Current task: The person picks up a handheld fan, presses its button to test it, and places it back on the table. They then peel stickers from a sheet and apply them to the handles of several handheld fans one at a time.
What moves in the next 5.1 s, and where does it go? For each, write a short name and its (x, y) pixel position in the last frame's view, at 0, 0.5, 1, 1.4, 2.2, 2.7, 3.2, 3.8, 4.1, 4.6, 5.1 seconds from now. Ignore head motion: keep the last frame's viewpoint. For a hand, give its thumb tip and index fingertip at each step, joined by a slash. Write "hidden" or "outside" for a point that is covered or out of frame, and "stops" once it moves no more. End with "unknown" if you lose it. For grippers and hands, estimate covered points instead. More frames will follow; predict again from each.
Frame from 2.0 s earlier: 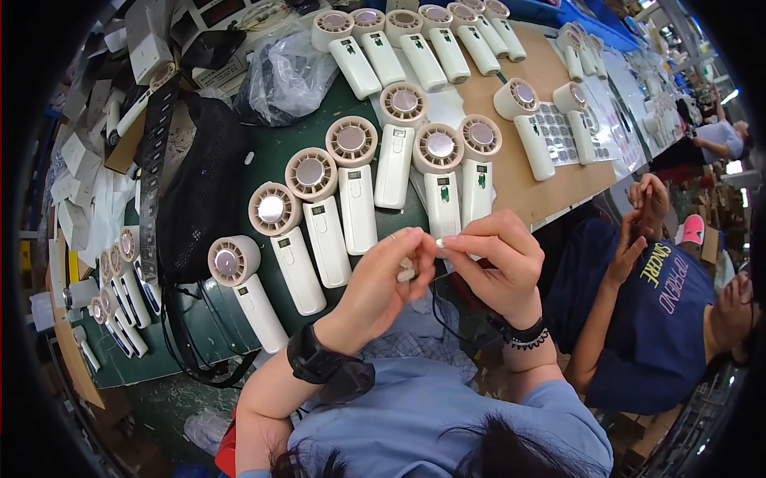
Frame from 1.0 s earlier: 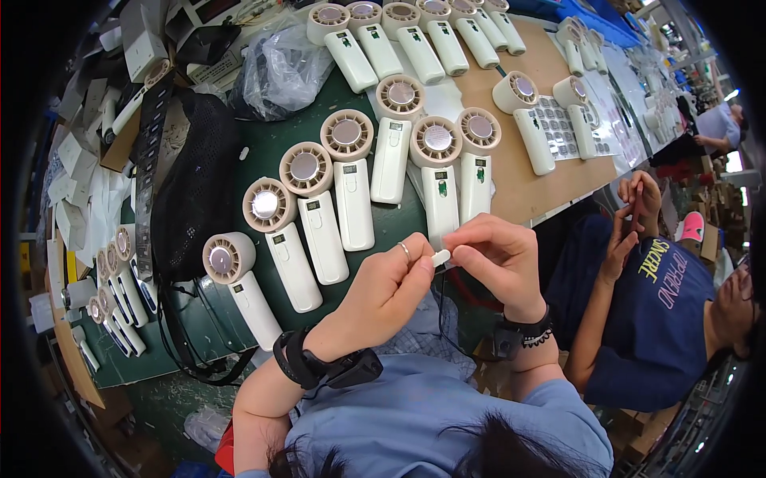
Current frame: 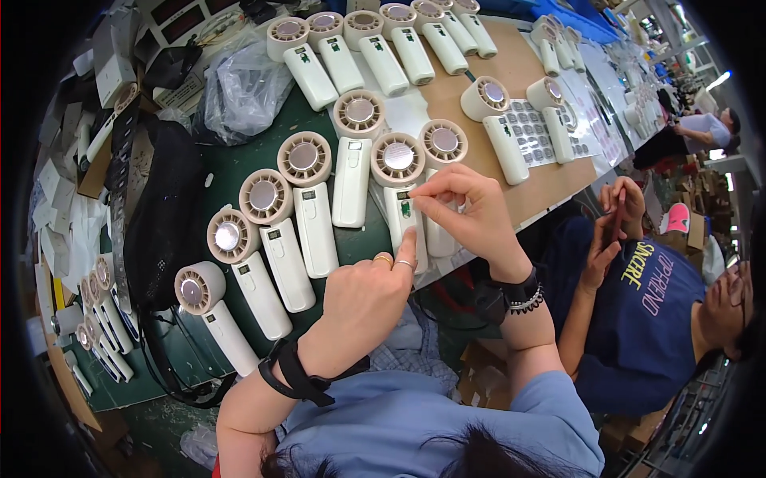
small white button cover: (410, 195) (407, 212) stops
small white button cover: hidden hidden hidden hidden hidden hidden (427, 230) (445, 188) stops
left hand: (397, 272)/(410, 230) (402, 270)/(406, 226) (403, 270)/(406, 227) (401, 269)/(405, 225) (382, 254)/(395, 215) (362, 183)/(432, 211) (382, 200)/(428, 227) (419, 242)/(434, 208) (415, 243)/(435, 203) (412, 238)/(434, 194) (405, 236)/(437, 193)
right hand: (421, 203)/(418, 193) (415, 205)/(414, 199) (415, 202)/(412, 198) (416, 209)/(411, 201) (431, 215)/(422, 197) (406, 266)/(397, 242) (432, 223)/(428, 225) (453, 186)/(451, 182) (449, 188)/(448, 185) (451, 192)/(450, 184) (449, 194)/(454, 177)

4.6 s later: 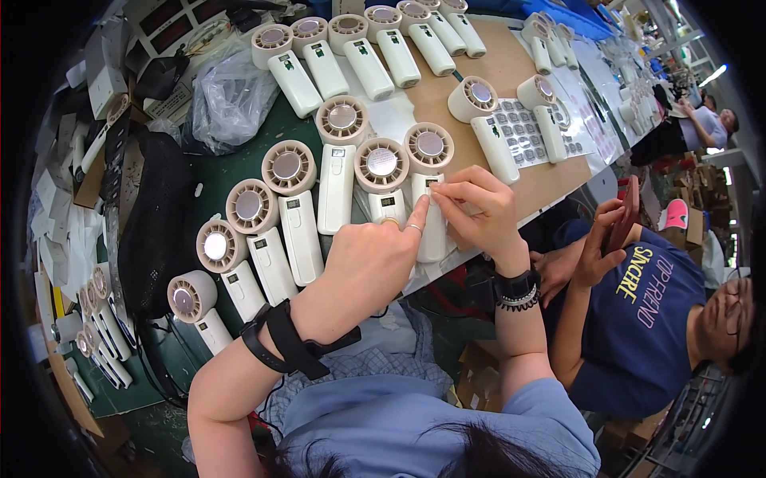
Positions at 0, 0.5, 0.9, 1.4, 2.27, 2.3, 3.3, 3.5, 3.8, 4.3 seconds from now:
white handheld fan: (486, 129) (486, 129) (486, 129) (486, 129) (486, 129) (486, 129) (486, 129) (486, 129) (467, 127) (480, 148)
small white button cover: hidden hidden hidden (397, 259) (456, 213) (455, 213) (534, 138) (531, 141) (524, 146) (514, 154)
left hand: (400, 243)/(422, 198) (394, 241)/(425, 197) (409, 185)/(447, 199) (348, 159)/(432, 192) (450, 226)/(460, 237) (448, 226)/(457, 237) (470, 245)/(467, 219) (478, 237)/(491, 192) (457, 213)/(480, 166) (463, 233)/(485, 184)
right hand: (440, 195)/(438, 188) (438, 197)/(443, 179) (455, 215)/(463, 199) (405, 271)/(403, 254) (468, 200)/(459, 206) (465, 201)/(456, 207) (529, 147)/(528, 132) (508, 156)/(504, 144) (482, 162)/(476, 151) (517, 154)/(514, 145)

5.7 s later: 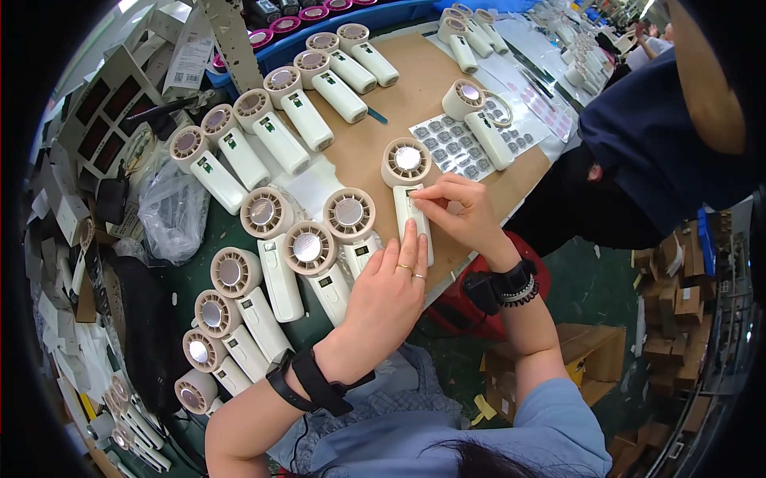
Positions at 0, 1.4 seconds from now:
left hand: (413, 289)/(420, 237) (412, 274)/(414, 221)

